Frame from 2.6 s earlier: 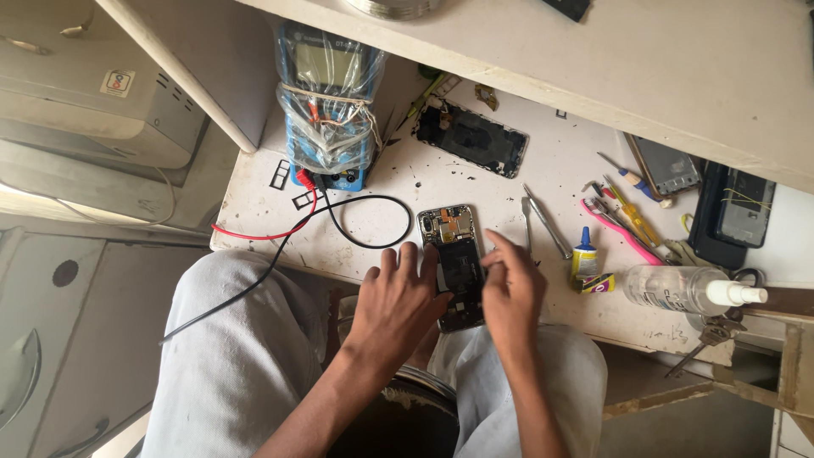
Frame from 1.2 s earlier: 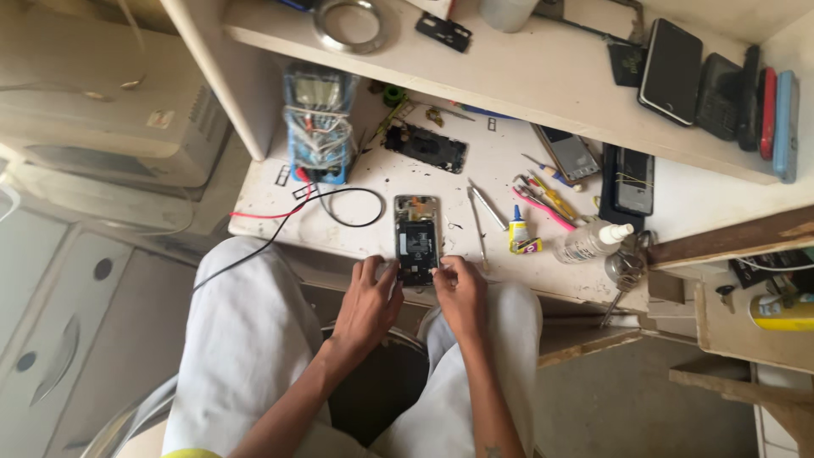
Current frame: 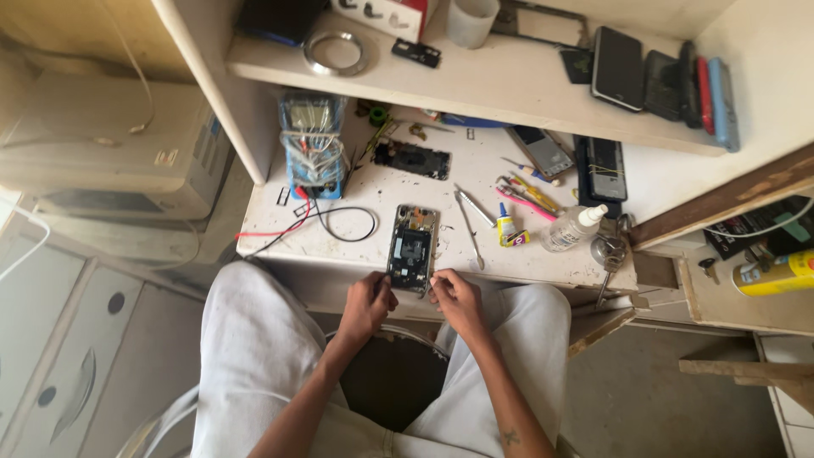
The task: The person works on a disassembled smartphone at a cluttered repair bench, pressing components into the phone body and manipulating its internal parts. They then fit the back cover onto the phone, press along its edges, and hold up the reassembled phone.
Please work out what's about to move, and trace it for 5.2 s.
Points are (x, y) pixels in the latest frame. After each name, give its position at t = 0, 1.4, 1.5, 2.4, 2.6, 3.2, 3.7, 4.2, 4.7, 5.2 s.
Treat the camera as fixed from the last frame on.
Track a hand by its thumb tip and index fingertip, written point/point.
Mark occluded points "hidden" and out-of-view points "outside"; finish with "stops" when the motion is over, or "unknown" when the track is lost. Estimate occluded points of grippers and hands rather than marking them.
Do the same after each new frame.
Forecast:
phone back cover: (412, 159) (406, 160) (405, 160) (452, 263) (434, 262) (425, 251) (416, 248) stops
left hand: (397, 266)/(398, 281) (385, 256)/(392, 276) (386, 256)/(391, 275) (383, 246)/(407, 269) (390, 249)/(409, 266) (404, 249)/(417, 267) (401, 249)/(415, 269) (412, 258)/(414, 278) stops
right hand: (423, 269)/(423, 267) (419, 174)/(421, 145) (427, 178)/(425, 151) (464, 277)/(459, 271) (447, 279)/(442, 273) (440, 263)/(440, 254) (432, 262)/(441, 250) (429, 262)/(437, 244) (417, 275)/(432, 252) (408, 283)/(427, 262)

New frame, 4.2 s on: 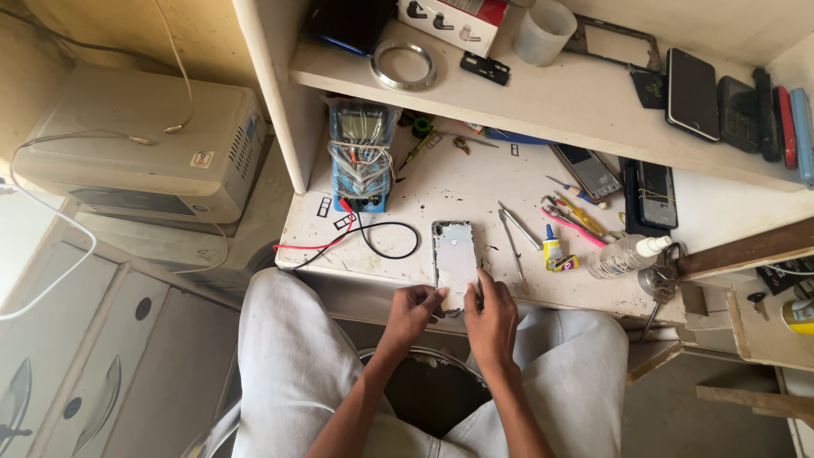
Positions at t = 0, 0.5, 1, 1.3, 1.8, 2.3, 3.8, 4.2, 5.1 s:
disassembled smartphone: (454, 265) (454, 264) (455, 263) (455, 264) (455, 266) (453, 264) (451, 334) (444, 337) (424, 340)
phone back cover: (455, 266) (454, 265) (455, 265) (455, 264) (455, 266) (453, 264) (451, 334) (444, 337) (426, 340)
left hand: (454, 278)/(455, 298) (452, 278)/(454, 296) (452, 277)/(455, 299) (450, 276)/(455, 302) (455, 277)/(440, 308) (455, 277)/(447, 305) (444, 294)/(445, 306) (439, 290)/(444, 301) (436, 303)/(406, 311)
right hand: (469, 282)/(477, 263) (455, 294)/(471, 271) (444, 302)/(465, 281) (441, 305)/(463, 285) (449, 243)/(467, 216) (423, 242)/(459, 209) (460, 286)/(460, 283) (461, 288)/(457, 286) (444, 291)/(434, 298)

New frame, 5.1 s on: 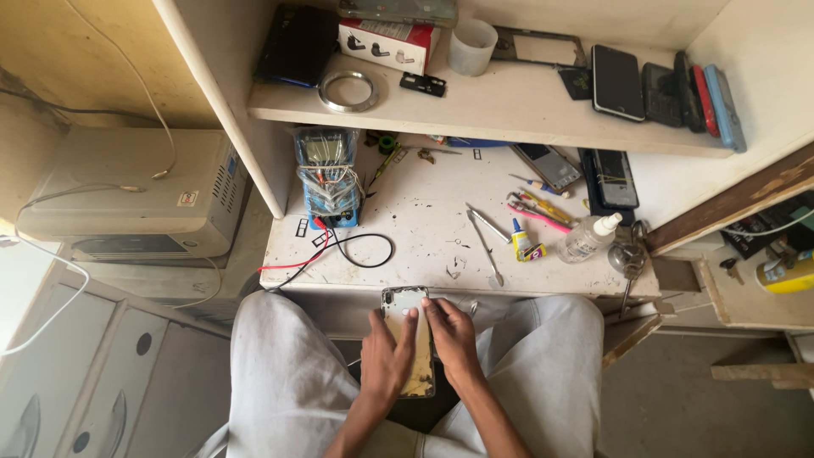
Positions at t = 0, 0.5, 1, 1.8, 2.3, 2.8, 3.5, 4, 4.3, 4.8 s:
disassembled smartphone: (408, 341) (383, 322) (374, 315) (381, 305) (377, 306) (378, 310) (379, 305) (374, 297) (367, 301) (379, 283)
phone back cover: (411, 341) (383, 322) (372, 309) (381, 305) (377, 306) (378, 310) (379, 305) (374, 297) (366, 301) hidden
left hand: (415, 304)/(390, 316) (364, 286)/(365, 312) (387, 290)/(349, 290) (351, 271)/(372, 279) (342, 261)/(355, 276) (345, 259)/(357, 273) (346, 261)/(366, 271) (352, 263)/(372, 264) (365, 267)/(374, 259) (351, 268)/(385, 258)
right hand: (422, 292)/(414, 301) (396, 346)/(397, 354) (387, 343)/(391, 352) (399, 342)/(389, 323) (396, 346)/(387, 326) (397, 348)/(386, 327) (395, 331)/(388, 326) (398, 320)/(389, 316) (393, 337)/(384, 340) (409, 313)/(403, 303)

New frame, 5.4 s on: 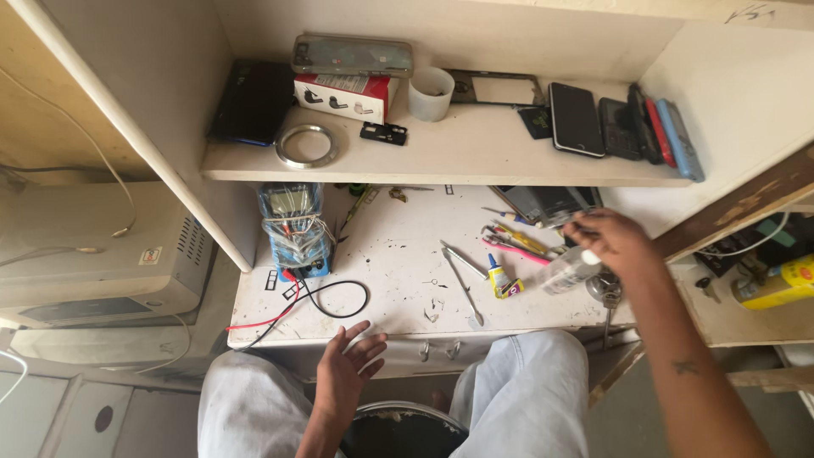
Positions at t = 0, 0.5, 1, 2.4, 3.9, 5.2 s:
disassembled smartphone: (549, 206) (587, 200) (595, 209) (587, 213) stops
left hand: (342, 320)/(374, 315) (366, 331)/(392, 332) (395, 356)/(393, 362) (422, 393)/(413, 388) (427, 381)/(420, 383) (409, 316)/(400, 273)
right hand: (565, 198)/(566, 199) (594, 190)/(590, 192) (598, 211)/(598, 214) (510, 304)/(532, 281) (482, 319)/(498, 311) (500, 204)/(522, 177)

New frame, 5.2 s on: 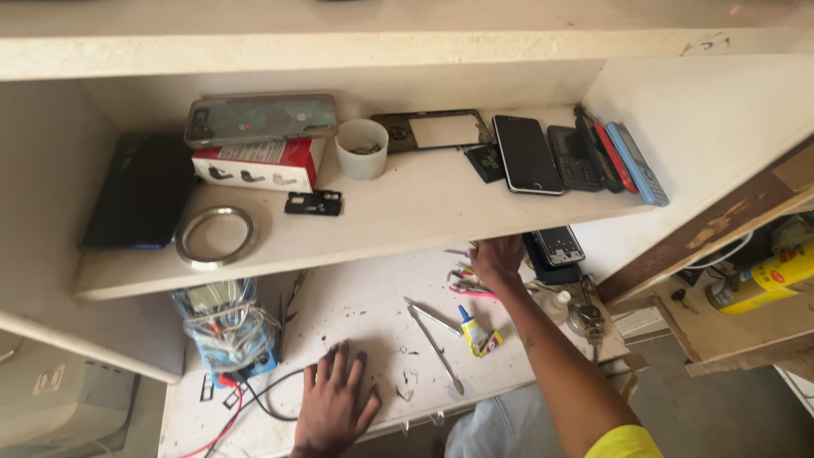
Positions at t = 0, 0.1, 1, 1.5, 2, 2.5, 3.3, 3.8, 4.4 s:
phone with Joker picture: hidden hidden (455, 272) (387, 337) (371, 337) (362, 322) (323, 335) (322, 339) (327, 340)
clear rainbow phone case: hidden hidden (455, 272) (389, 341) (373, 340) (364, 325) (333, 327) (335, 328) (341, 330)
left hand: (382, 389)/(365, 339) (381, 388)/(365, 339) (380, 386)/(360, 348) (374, 388)/(359, 350) (323, 315)/(345, 318) (344, 299)/(357, 283) (301, 303)/(307, 313) (298, 302)/(306, 327) (283, 309)/(308, 328)
right hand: (463, 241)/(480, 209) (463, 236)/(477, 211) (452, 287)/(470, 286) (418, 338)/(384, 344) (397, 333)/(383, 333) (352, 354)/(384, 296) (365, 350)/(367, 337) (373, 347)/(372, 343) (382, 353)/(381, 350)

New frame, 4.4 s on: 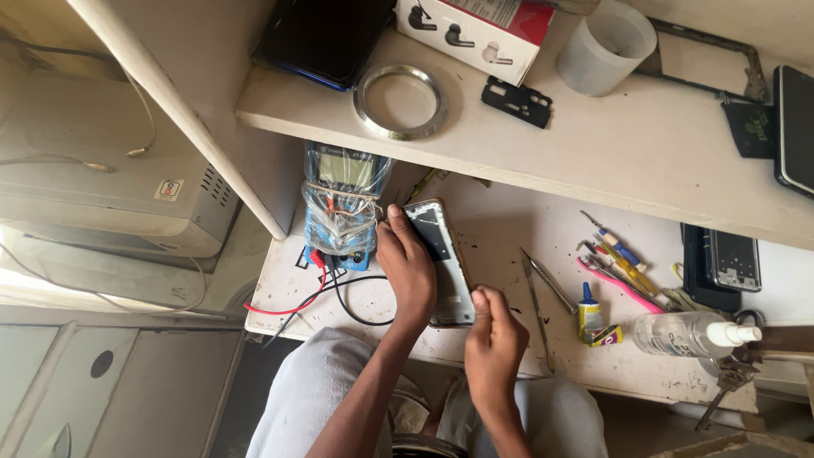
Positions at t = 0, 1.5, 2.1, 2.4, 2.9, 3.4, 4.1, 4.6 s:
phone with Joker picture: (435, 262) (444, 264) (474, 244) (478, 241) (467, 237) (488, 241) (503, 263) (493, 261)
clear rainbow phone case: (453, 257) (461, 258) (492, 236) (490, 238) (473, 238) (496, 247) (601, 254) (618, 264)
left hand: (394, 210)/(407, 239) (397, 210)/(417, 241) (500, 243)/(462, 208) (518, 274)/(480, 238) (487, 268)/(484, 253) (488, 287)/(498, 263) (499, 294)/(504, 273) (490, 280)/(488, 280)
right hand: (479, 296)/(476, 292) (491, 301)/(479, 298) (525, 286)/(524, 277) (526, 284)/(524, 273) (496, 284)/(514, 271) (495, 307)/(529, 247) (647, 282)/(566, 262) (666, 292)/(591, 268)

